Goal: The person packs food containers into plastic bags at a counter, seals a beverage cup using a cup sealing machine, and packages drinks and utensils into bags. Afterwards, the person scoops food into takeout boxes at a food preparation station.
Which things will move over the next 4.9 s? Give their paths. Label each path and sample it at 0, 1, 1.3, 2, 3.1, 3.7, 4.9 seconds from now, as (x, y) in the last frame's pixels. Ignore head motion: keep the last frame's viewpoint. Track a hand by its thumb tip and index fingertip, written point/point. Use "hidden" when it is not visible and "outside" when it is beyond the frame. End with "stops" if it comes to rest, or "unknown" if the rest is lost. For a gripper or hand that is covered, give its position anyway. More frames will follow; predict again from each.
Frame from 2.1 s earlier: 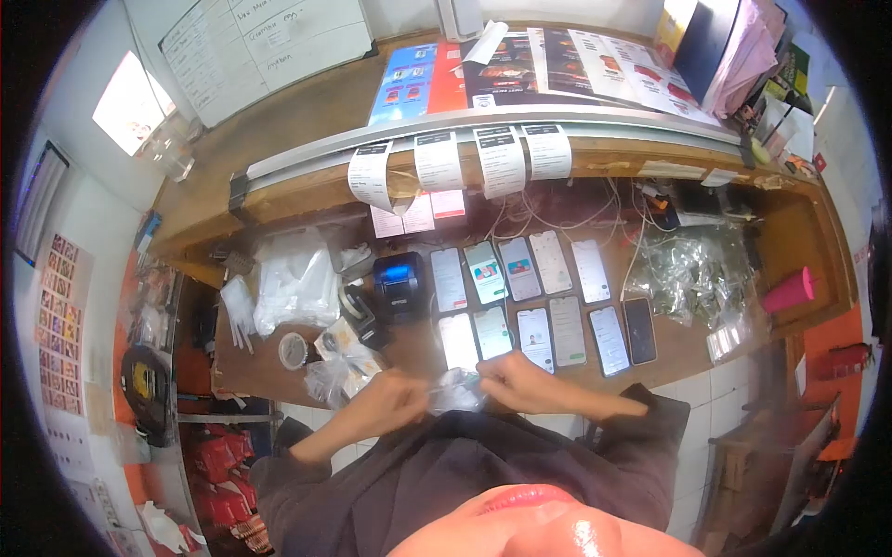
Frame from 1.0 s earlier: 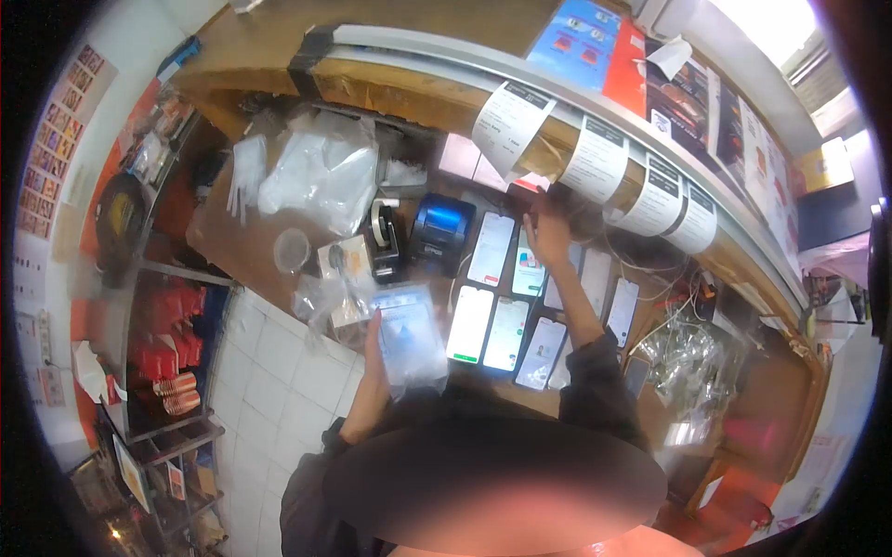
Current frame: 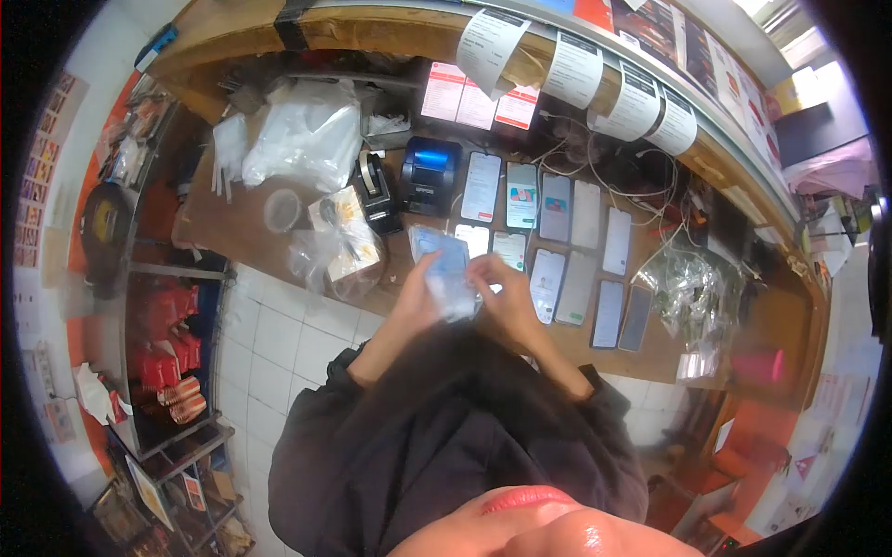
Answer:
pack of plastic bags with blue label: (443, 267) (434, 262) (436, 269) (238, 217) (238, 127) stops
small clear plastic bag: hidden hidden hidden (461, 255) (341, 223) (369, 270) (392, 275)
left hand: (432, 248)/(461, 252) (439, 245)/(460, 252) (436, 245)/(451, 252) (203, 217)/(214, 207) (322, 213)/(332, 201) (366, 258)/(379, 279) (385, 270)/(391, 237)
right hand: (469, 285)/(471, 278) (454, 307)/(458, 293) (464, 306)/(467, 298) (476, 234)/(466, 256) (339, 228)/(348, 211) (363, 254)/(366, 266) (398, 261)/(409, 253)

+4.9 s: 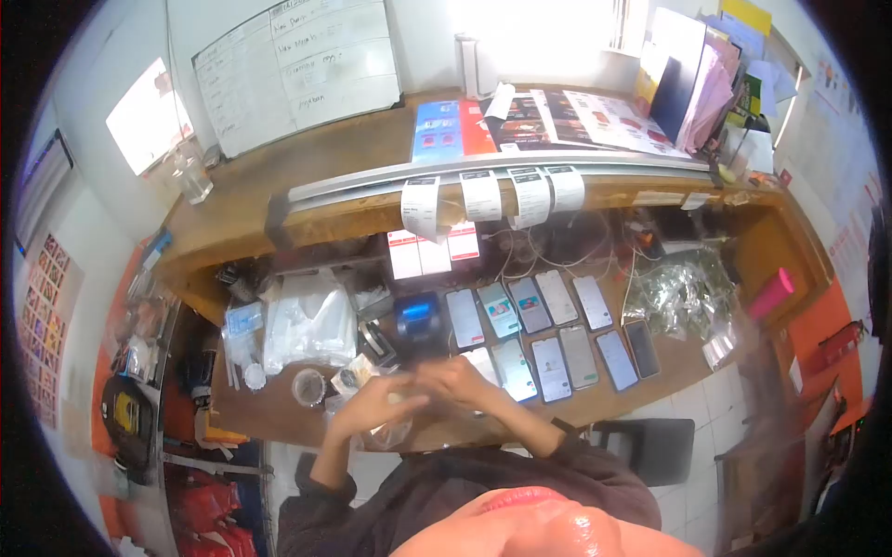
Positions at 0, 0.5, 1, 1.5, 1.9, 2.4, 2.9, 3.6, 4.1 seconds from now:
small clear plastic bag: (418, 390) (430, 416) (457, 418) (446, 417) (453, 416) (391, 414) (301, 432) (278, 419) (266, 420)
clear plastic cup with dark drink: (309, 387) (309, 387) (309, 387) (309, 387) (309, 387) (309, 387) (309, 387) (271, 380) (245, 413)
left hand: (411, 386)/(408, 362) (438, 399)/(438, 398) (452, 413)/(438, 414) (436, 413)/(445, 407) (428, 407)/(431, 392) (368, 419)/(360, 417) (282, 432)/(271, 426) (264, 410)/(261, 402) (270, 408)/(274, 404)
right hand: (419, 379)/(425, 372) (430, 403)/(446, 400) (465, 405)/(471, 392) (453, 423)/(450, 413) (472, 402)/(476, 395) (420, 408)/(420, 400) (325, 420)/(315, 409) (272, 392)/(263, 369) (261, 425)/(254, 398)

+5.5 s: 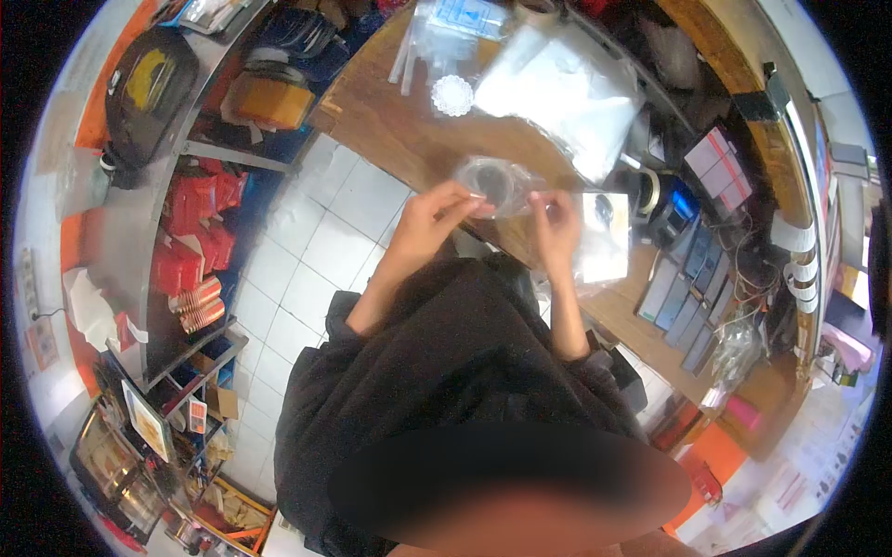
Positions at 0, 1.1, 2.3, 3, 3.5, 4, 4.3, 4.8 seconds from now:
small clear plastic bag: (496, 188) (478, 196) (480, 187) (481, 195) (486, 194) (489, 192) (489, 194) (493, 188)
left hand: (472, 204)/(479, 196) (483, 181)/(486, 167) (468, 191)/(469, 174) (444, 159)/(445, 159) (476, 177)/(461, 180) (478, 179)/(450, 183) (478, 194)/(461, 199) (486, 199)/(486, 185)
right hand: (534, 198)/(537, 205) (492, 185)/(483, 168) (473, 204)/(472, 203) (500, 226)/(497, 227) (506, 210)/(504, 205) (511, 202)/(509, 211) (508, 201)/(506, 210) (508, 202)/(499, 197)

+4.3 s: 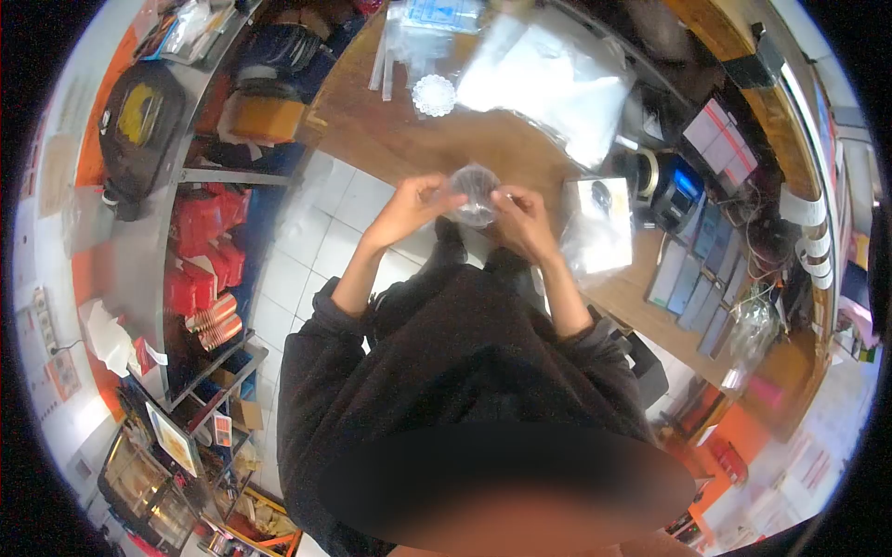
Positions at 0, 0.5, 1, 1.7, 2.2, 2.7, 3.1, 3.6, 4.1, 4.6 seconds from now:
small clear plastic bag: (474, 195) (474, 189) (483, 206) (518, 197) (588, 227) (618, 179) (588, 211) (587, 182) (562, 179) (555, 179)
clear plastic cup with dark drink: (474, 194) (475, 188) (479, 206) (508, 194) (568, 221) (594, 174) (564, 205) (568, 176) (549, 173) (543, 175)
wrapped drinking straw: hidden hidden hidden hidden hidden hidden hidden (671, 117) (581, 182) (606, 180)
left hand: (461, 197)/(444, 204) (468, 201)/(468, 186) (479, 217)/(469, 200) (520, 213)/(518, 180) (584, 249)/(589, 196) (609, 200)/(611, 150) (583, 219)/(595, 180) (581, 171)/(572, 130) (556, 179)/(553, 119) (548, 189)/(541, 122)
right hand: (494, 199)/(494, 209) (491, 202)/(482, 198) (591, 246)/(590, 231) (567, 285)/(560, 269) (616, 247)/(608, 219) (637, 106)/(638, 105) (648, 107)/(650, 106) (679, 150)/(674, 140) (598, 196)/(593, 191) (606, 187)/(608, 187)

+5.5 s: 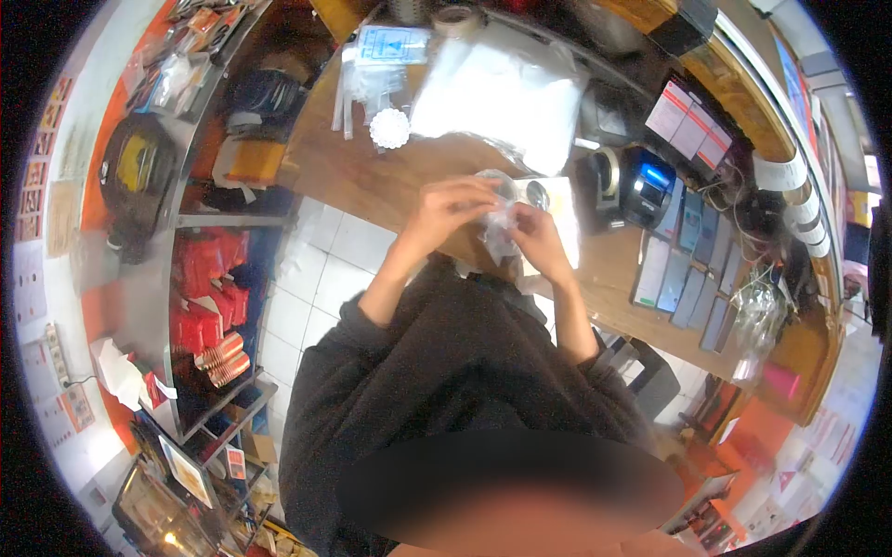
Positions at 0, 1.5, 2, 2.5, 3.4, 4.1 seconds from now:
small clear plastic bag: (495, 198) (485, 199) (484, 195) (489, 193) (468, 181) (468, 181)
clear plastic cup with dark drink: (492, 191) (487, 194) (486, 192) (491, 190) (470, 180) (470, 180)
white paper receipt: (804, 212) (804, 212) (804, 212) (804, 212) (804, 212) (616, 239)
left hand: (492, 208)/(494, 200) (492, 194)/(496, 188) (498, 199)/(500, 199) (511, 215)/(508, 205) (569, 270)/(574, 262) (618, 247)/(613, 240)
right hand: (508, 230)/(501, 218) (515, 205)/(514, 200) (515, 202)/(513, 191) (525, 192)/(525, 185) (800, 235)/(814, 244) (660, 242)/(660, 222)

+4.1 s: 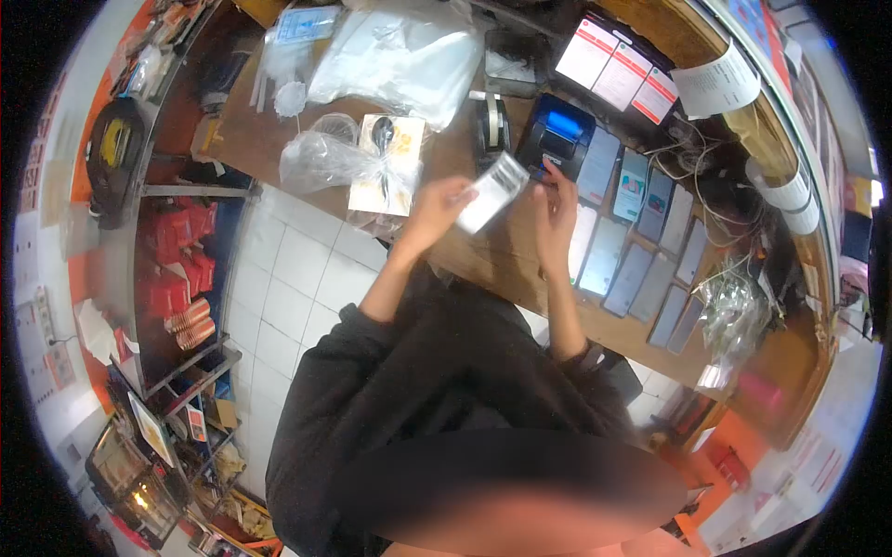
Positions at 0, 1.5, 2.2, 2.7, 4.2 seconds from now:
small clear plastic bag: (334, 136) (334, 136) (353, 66) hidden hidden
clear plastic cup with dark drink: (334, 134) (334, 134) (349, 66) hidden hidden
food box with spoon in clear bag: (386, 166) (386, 166) (392, 121) hidden hidden
white paper receipt: (492, 192) (370, 202) (401, 165) outside hidden
left hand: (480, 197)/(481, 191) (342, 199)/(341, 197) (367, 93)/(323, 34) unknown
right hand: (531, 189)/(538, 166) (403, 206)/(401, 174) (450, 70)/(450, 37) unknown

